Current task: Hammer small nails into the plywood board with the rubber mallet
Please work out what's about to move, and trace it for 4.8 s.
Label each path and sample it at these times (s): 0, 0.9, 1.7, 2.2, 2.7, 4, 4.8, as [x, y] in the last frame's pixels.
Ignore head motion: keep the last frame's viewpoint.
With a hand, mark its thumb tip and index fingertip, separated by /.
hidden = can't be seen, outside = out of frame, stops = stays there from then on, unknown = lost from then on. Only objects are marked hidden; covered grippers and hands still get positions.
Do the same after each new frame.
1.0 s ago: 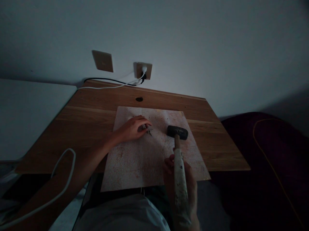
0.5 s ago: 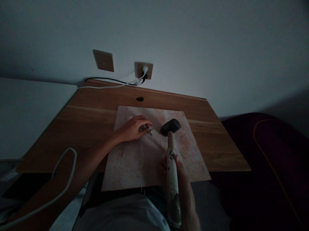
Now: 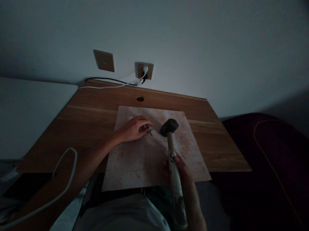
black rubber mallet with wooden handle: [171, 148] [171, 145] [170, 147] [170, 147] [172, 146] [192, 127] [185, 127]
left hand: [148, 128]/[152, 128] [174, 116]/[174, 116] [176, 119]/[178, 120] [175, 119]/[179, 117] [177, 118]/[177, 119] [176, 119]/[176, 119] [177, 122]/[177, 117]
right hand: [175, 156]/[168, 152] [167, 151]/[168, 143] [167, 153]/[167, 143] [166, 154]/[166, 144] [168, 155]/[167, 146] [187, 127]/[186, 129] [181, 126]/[181, 130]

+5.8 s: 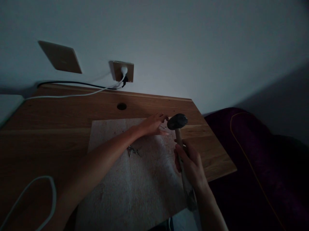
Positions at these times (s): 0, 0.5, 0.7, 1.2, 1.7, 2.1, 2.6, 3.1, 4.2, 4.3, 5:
black rubber mallet with wooden handle: [180, 142] [176, 146] stops
left hand: [167, 135]/[168, 122] [167, 135]/[169, 122] [165, 131]/[167, 123] [147, 138]/[146, 131] [141, 148]/[142, 136] [142, 144]/[143, 133] [145, 143]/[146, 132] [143, 141]/[144, 129] [144, 141]/[146, 131] [144, 140]/[146, 131] [143, 136]/[145, 126]
right hand: [175, 142]/[174, 144] [173, 149]/[171, 152] stops

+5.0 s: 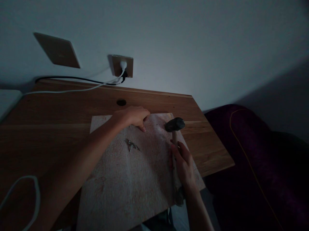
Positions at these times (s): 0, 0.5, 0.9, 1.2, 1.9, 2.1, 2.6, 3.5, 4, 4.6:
small metal nail: hidden hidden hidden hidden hidden [145, 122] [146, 122] [155, 120] [158, 120] hidden
left hand: [143, 131]/[145, 122] [142, 128]/[140, 124] [143, 128]/[142, 124] [142, 125]/[141, 122] [143, 123]/[142, 121] [143, 123]/[143, 121] [144, 123]/[144, 121] [153, 120]/[151, 118] [157, 121]/[156, 119] [157, 121]/[157, 121]

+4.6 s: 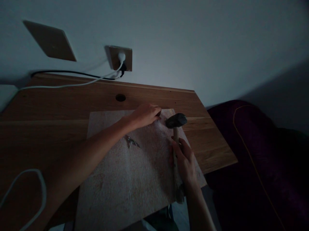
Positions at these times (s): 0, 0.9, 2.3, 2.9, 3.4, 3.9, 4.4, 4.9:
black rubber mallet with wooden handle: [176, 139] [176, 139] [176, 139] [176, 139] [177, 139] [179, 138] [171, 134] [178, 134]
left hand: [158, 117]/[157, 117] [157, 120]/[162, 118] [159, 120]/[159, 120] [157, 119]/[157, 120] [157, 119]/[156, 121] [156, 119]/[157, 121] [157, 126]/[160, 113] [159, 123]/[158, 119]
right hand: [173, 141]/[169, 140] [173, 141]/[170, 141] [173, 140]/[170, 140] [173, 140]/[170, 140] [174, 141]/[170, 140] [175, 140]/[171, 138] [167, 135]/[166, 135] [173, 134]/[171, 134]

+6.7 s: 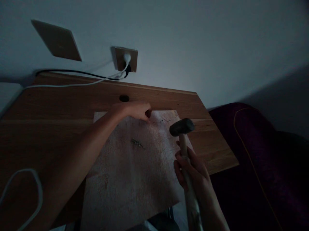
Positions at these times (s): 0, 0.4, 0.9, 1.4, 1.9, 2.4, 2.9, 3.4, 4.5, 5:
black rubber mallet with wooden handle: [184, 150] [212, 173] [252, 150] [200, 149] [182, 151] [181, 150] stops
small metal nail: hidden hidden hidden hidden hidden hidden [162, 117] [159, 116] [154, 119] [154, 119]
left hand: [148, 122]/[147, 120] [150, 122]/[148, 119] [149, 119]/[149, 116] [147, 118]/[148, 116] [145, 133]/[150, 136] [143, 145]/[145, 146] [161, 118]/[159, 115] [155, 118]/[158, 117] [152, 121]/[155, 120] [151, 121]/[154, 121]
right hand: [179, 151]/[176, 143] [206, 175]/[197, 168] [224, 166]/[223, 146] [192, 162]/[189, 159] [184, 169]/[182, 157] [187, 173]/[179, 158] [185, 170]/[180, 156] [185, 167]/[181, 156] [185, 168]/[181, 156] [183, 169]/[182, 156]

